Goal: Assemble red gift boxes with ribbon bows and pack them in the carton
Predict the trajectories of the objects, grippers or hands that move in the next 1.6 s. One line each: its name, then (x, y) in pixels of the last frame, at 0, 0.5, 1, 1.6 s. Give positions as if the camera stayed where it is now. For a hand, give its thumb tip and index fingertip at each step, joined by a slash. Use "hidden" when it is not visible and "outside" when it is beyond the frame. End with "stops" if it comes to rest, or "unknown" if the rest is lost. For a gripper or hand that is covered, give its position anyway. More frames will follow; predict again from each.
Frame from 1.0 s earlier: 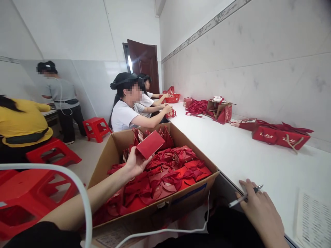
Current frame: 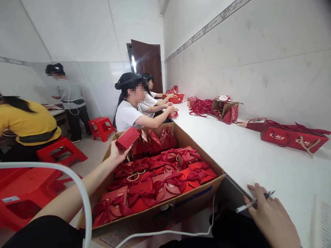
red gift box with wedding couple print: (128, 138) (129, 138) (147, 140) (160, 169)
left hand: (118, 140)/(123, 137) (119, 139)/(125, 136) (142, 151)/(140, 140) (148, 179)/(158, 162)

